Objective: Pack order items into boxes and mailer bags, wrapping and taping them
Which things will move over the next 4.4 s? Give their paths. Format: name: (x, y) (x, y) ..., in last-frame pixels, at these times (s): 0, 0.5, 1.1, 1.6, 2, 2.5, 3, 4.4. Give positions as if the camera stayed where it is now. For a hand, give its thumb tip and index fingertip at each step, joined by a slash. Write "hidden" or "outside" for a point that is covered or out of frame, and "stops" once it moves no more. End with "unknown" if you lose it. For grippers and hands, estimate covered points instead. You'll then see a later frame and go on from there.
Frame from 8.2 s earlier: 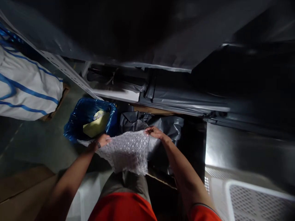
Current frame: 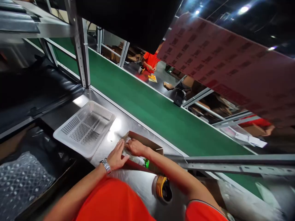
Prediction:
small brown cardboard box: (142, 155) (142, 155) (142, 154) (139, 153) (139, 153) (137, 156) (134, 159) (134, 164)
left hand: (127, 156)/(126, 141) (127, 155)/(127, 142) (129, 163)/(132, 150) (127, 163)/(129, 154) (127, 148)/(125, 137) (128, 145)/(126, 136) (128, 142)/(130, 137) (125, 173)/(134, 160)
right hand: (128, 150)/(126, 148) (135, 154)/(131, 145) (125, 156)/(123, 155) (155, 157)/(155, 149) (158, 150)/(152, 150) (150, 161)/(149, 160) (135, 146)/(139, 138) (162, 166)/(161, 162)

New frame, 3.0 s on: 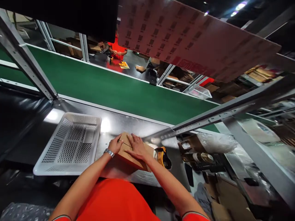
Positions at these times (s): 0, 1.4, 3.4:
small brown cardboard box: (133, 152) (135, 157) (137, 162)
yellow tape dispenser: (162, 158) (163, 164) (143, 154)
left hand: (122, 140)/(122, 134) (130, 168)/(133, 153) (126, 140)/(126, 146)
right hand: (129, 141)/(130, 131) (158, 146)/(156, 142) (146, 164)/(140, 150)

